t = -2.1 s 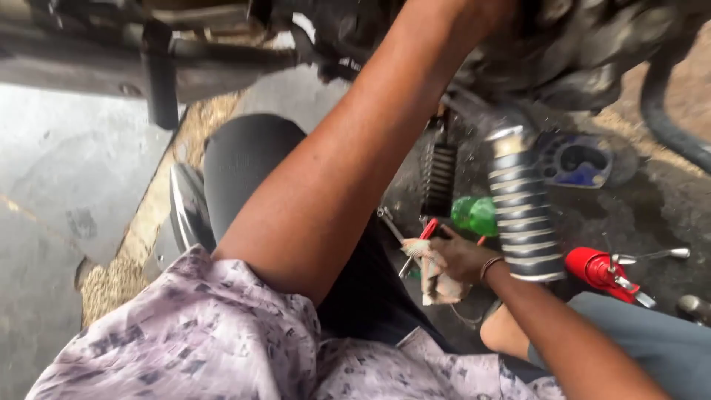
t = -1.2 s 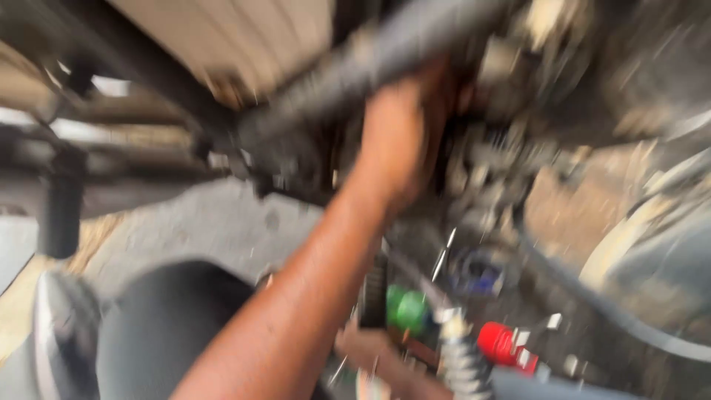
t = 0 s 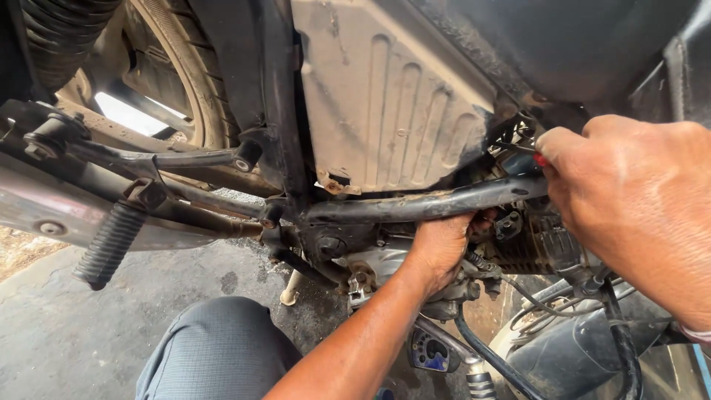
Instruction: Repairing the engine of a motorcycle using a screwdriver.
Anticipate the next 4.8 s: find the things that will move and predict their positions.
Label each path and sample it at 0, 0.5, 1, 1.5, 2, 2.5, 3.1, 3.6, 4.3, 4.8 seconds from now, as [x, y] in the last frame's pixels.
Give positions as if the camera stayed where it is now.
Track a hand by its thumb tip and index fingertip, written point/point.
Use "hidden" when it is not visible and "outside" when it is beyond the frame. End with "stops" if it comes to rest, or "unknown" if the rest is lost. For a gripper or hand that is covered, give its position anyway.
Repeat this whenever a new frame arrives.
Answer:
red-handled screwdriver: [540, 159] [526, 159] [530, 165] [555, 173] [555, 177] [546, 178] [549, 177] [585, 321] [525, 261] [542, 276]
left hand: [477, 197]/[483, 197] [480, 201]/[484, 205] [482, 203]/[481, 209] [471, 207]/[477, 211] [479, 215]/[490, 195] [504, 220]/[498, 213] [475, 220]/[472, 211] [501, 217]/[488, 195] [495, 212]/[469, 172] [483, 213]/[472, 193]
right hand: [543, 175]/[563, 170] [539, 162]/[541, 153] [545, 179]/[557, 187] [565, 187]/[574, 168] [564, 185]/[589, 175] [554, 182]/[574, 179] [563, 186]/[612, 206] [562, 340]/[568, 328] [505, 270]/[496, 251] [526, 294]/[534, 284]

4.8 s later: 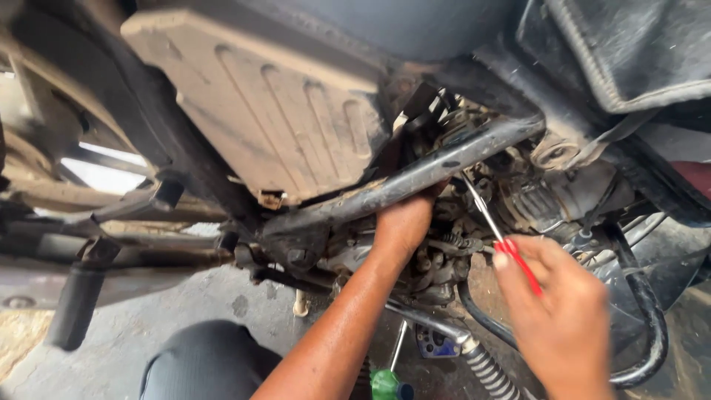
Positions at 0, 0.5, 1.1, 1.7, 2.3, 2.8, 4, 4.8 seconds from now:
red-handled screwdriver: [502, 243] [480, 192] [441, 104] [443, 110] [450, 114] [445, 124] [437, 119] [443, 128]
left hand: [451, 176]/[436, 157] [436, 169]/[443, 162] [448, 159]/[445, 159] [458, 164]/[448, 151] [459, 170]/[447, 159] [440, 176]/[424, 167] [442, 164]/[425, 156] [438, 164]/[426, 154]
right hand: [506, 259]/[516, 244] [484, 128]/[496, 141] [443, 117]/[493, 119] [436, 123]/[485, 132] [439, 127]/[479, 129] [435, 127]/[477, 127] [426, 127]/[461, 121] [448, 143]/[507, 136]

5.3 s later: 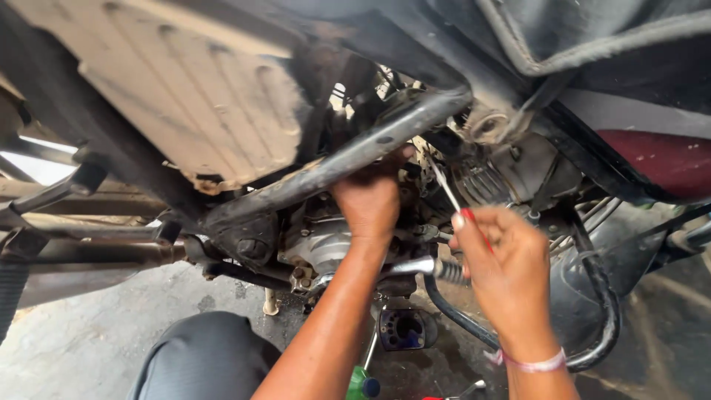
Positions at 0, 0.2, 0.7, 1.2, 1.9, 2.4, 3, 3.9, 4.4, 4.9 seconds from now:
red-handled screwdriver: [462, 212] [451, 195] [468, 185] [466, 183] [455, 187] [484, 212] [424, 105] [386, 113] [393, 110] outside
left hand: [407, 148]/[394, 139] [408, 147]/[392, 135] [410, 148]/[391, 132] [406, 146]/[391, 138] [414, 138]/[397, 131] [417, 147]/[399, 137] [415, 150]/[401, 140] [409, 151]/[403, 140] [416, 150]/[407, 140] [415, 182]/[415, 179]
right hand: [460, 224]/[458, 224] [446, 204]/[453, 198] [465, 197]/[469, 171] [465, 192]/[464, 172] [454, 199]/[450, 177] [482, 223]/[486, 194] [424, 107]/[446, 111] [378, 119]/[392, 94] [384, 108]/[396, 91] outside

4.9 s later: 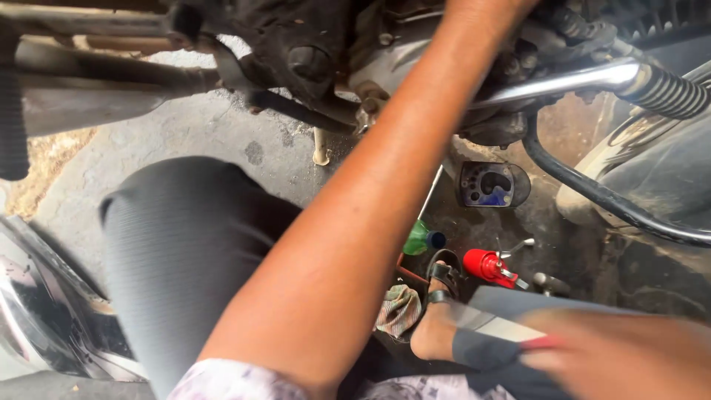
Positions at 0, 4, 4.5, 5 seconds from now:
red-handled screwdriver: [531, 341] hidden hidden outside
left hand: [536, 27]/[535, 25] outside outside outside

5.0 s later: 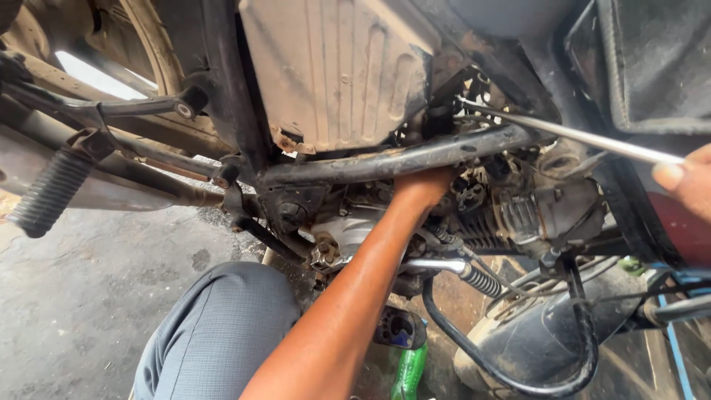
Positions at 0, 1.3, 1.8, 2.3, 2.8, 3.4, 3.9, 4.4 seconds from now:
red-handled screwdriver: [611, 144] [642, 183] [650, 200] [670, 205] [663, 201] [605, 191] [630, 196] hidden
left hand: [459, 152]/[453, 141] [477, 182]/[468, 163] [470, 174]/[467, 159] [470, 184]/[459, 172] [489, 197]/[463, 167] [474, 198]/[462, 182] [469, 170]/[459, 153] [468, 178]/[464, 170]
right hand: [666, 172]/[674, 187] [682, 206]/[671, 204] [679, 221]/[682, 219] [694, 222]/[697, 219] [684, 212]/[670, 220] [657, 227]/[648, 237] [705, 235]/[676, 244] unknown

